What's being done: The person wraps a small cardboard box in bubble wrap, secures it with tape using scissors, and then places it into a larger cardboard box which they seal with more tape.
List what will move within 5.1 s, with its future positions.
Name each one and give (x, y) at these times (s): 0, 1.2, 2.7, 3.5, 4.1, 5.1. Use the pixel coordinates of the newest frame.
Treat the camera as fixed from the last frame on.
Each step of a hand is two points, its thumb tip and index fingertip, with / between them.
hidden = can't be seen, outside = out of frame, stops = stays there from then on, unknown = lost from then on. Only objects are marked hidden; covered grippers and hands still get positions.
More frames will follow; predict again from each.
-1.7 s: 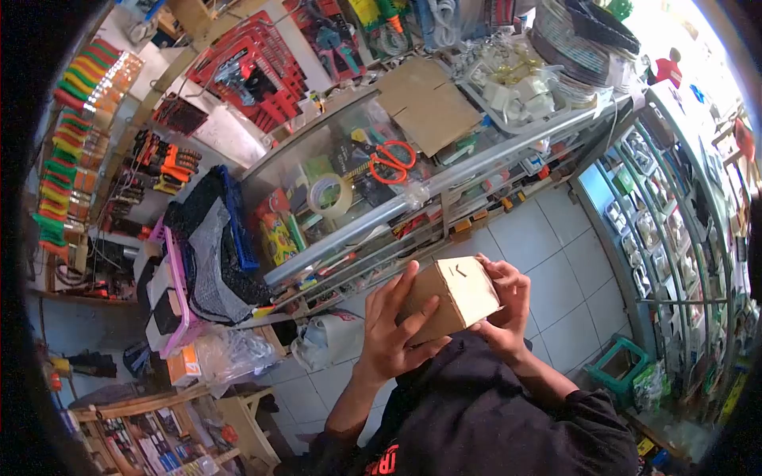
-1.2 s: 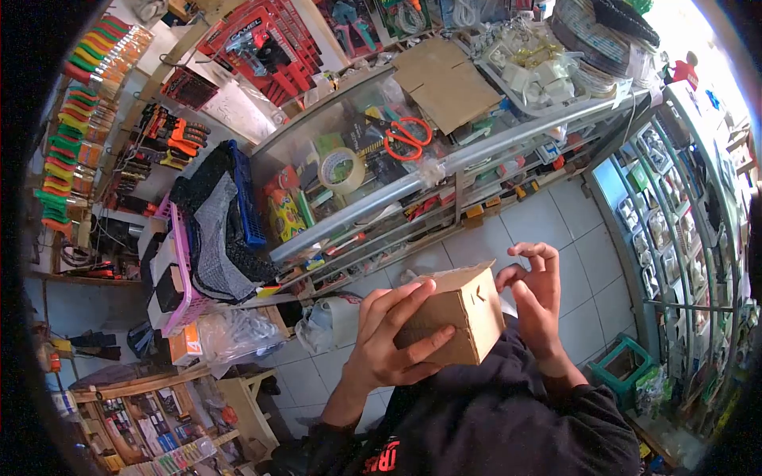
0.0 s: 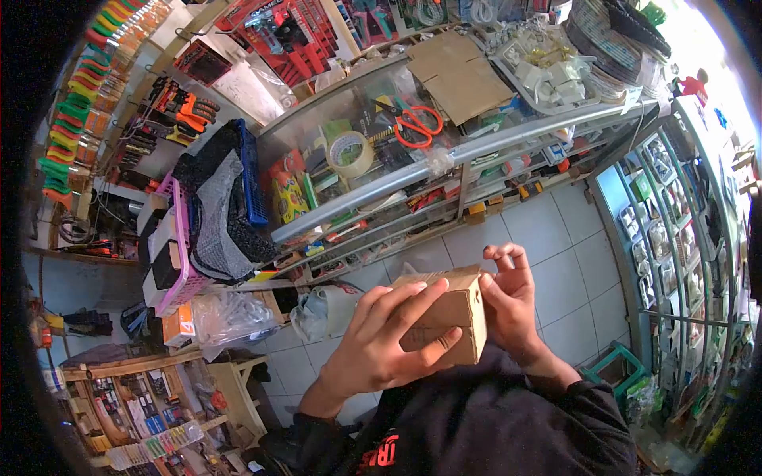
small brown cardboard box: (443, 315) (453, 342) (459, 293) (461, 290) (464, 296) (468, 302)
left hand: (440, 363)/(458, 337) (449, 384)/(473, 343) (450, 337)/(471, 301) (453, 332)/(486, 287) (456, 332)/(489, 293) (463, 334)/(492, 298)
right hand: (479, 280)/(496, 253) (512, 321)/(491, 339) (523, 276)/(496, 295) (523, 264)/(498, 287) (511, 287)/(492, 303) (486, 307)/(489, 303)

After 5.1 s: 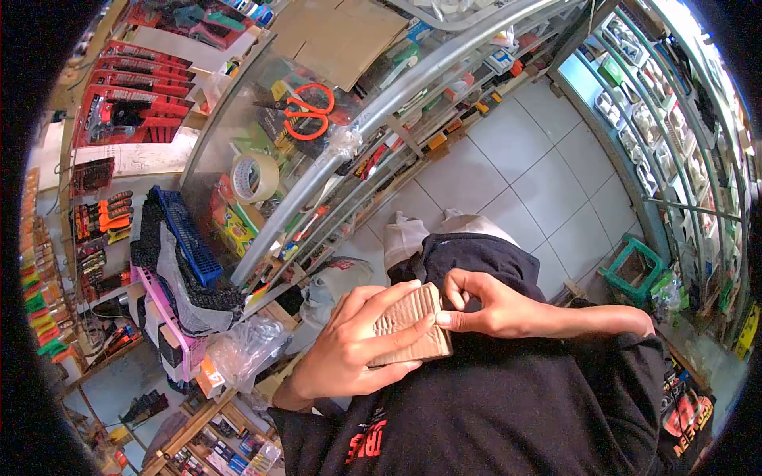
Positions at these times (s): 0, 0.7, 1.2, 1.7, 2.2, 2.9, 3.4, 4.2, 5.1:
small brown cardboard box: (411, 326) (419, 351) (423, 364) (428, 372) (428, 374) (440, 374) (423, 365) (315, 334) (182, 244)
left hand: (411, 368)/(434, 324) (370, 381)/(410, 339) (378, 388)/(428, 355) (385, 387)/(435, 361) (390, 385)/(427, 368) (399, 380)/(435, 367) (401, 369)/(452, 333) (298, 351)/(316, 287) (205, 256)/(175, 228)
right hand: (436, 324)/(445, 308) (441, 337)/(434, 307) (441, 360)/(449, 327) (442, 361)/(452, 338) (447, 368)/(458, 335) (461, 369)/(472, 333) (455, 370)/(461, 328) (332, 310)/(338, 283) (254, 207)/(244, 193)

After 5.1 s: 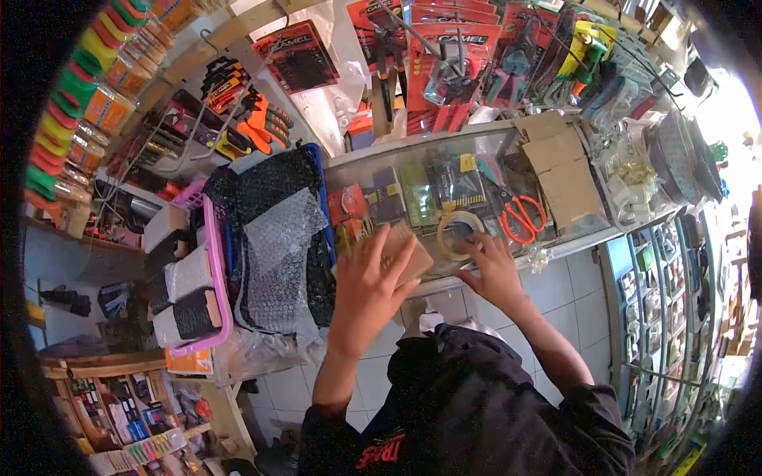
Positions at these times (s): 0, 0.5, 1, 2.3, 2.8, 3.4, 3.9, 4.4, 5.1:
small brown cardboard box: (399, 256) (424, 223) (411, 230) stops
roll of clear tape: (460, 236) (519, 228) (505, 264) (539, 297) (550, 298) (540, 317) (528, 331) (530, 345) (535, 354)
orange-handled scissors: (511, 206) (511, 206) (511, 206) (511, 206) (511, 206) (511, 206) (511, 206) (507, 203) (578, 229)
left hand: (414, 284)/(413, 239) (430, 249)/(433, 197) (485, 266)/(468, 218) (540, 278)/(533, 278) (545, 281)/(536, 282) (533, 284)/(528, 292) (523, 301)/(513, 306) (542, 315)/(530, 315) (544, 323)/(535, 322)
right hand: (465, 267)/(467, 251) (504, 263)/(516, 252) (526, 276)/(522, 265) (564, 328)/(551, 298) (562, 307)/(548, 291) (557, 330)/(545, 316) (552, 351)/(534, 332) (515, 218)/(516, 202) (576, 256)/(565, 213)

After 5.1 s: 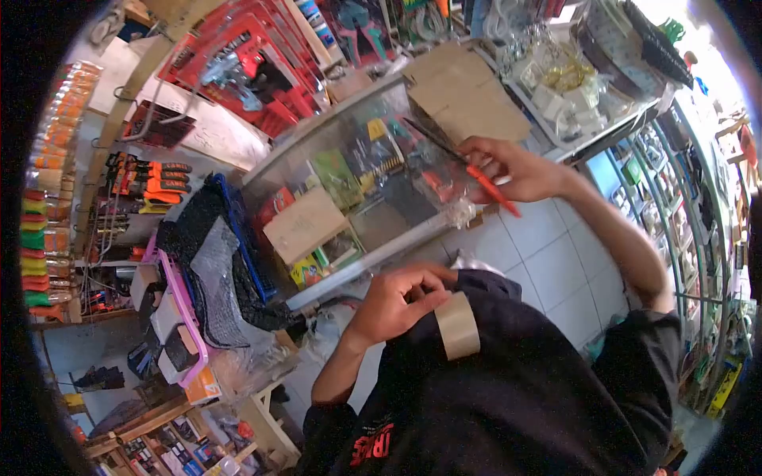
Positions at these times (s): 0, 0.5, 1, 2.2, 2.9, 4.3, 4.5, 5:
roll of clear tape: (457, 327) (506, 323) (538, 319) (539, 313) (535, 306) (383, 189) (384, 192) (357, 198)
orange-handled scissors: (470, 168) (576, 279) (587, 277) (579, 270) (581, 260) (416, 175) (413, 174) (409, 173)
left hand: (446, 295)/(440, 293) (497, 292)/(485, 289) (529, 291)/(514, 293) (529, 285)/(513, 287) (521, 268)/(512, 268) (417, 188)/(367, 168) (418, 189)/(371, 168) (335, 313)/(284, 183)
right hand: (474, 203)/(450, 154) (581, 322)/(561, 268) (588, 318)/(566, 271) (583, 307)/(561, 263) (589, 306)/(570, 253) (414, 174)/(417, 159) stops

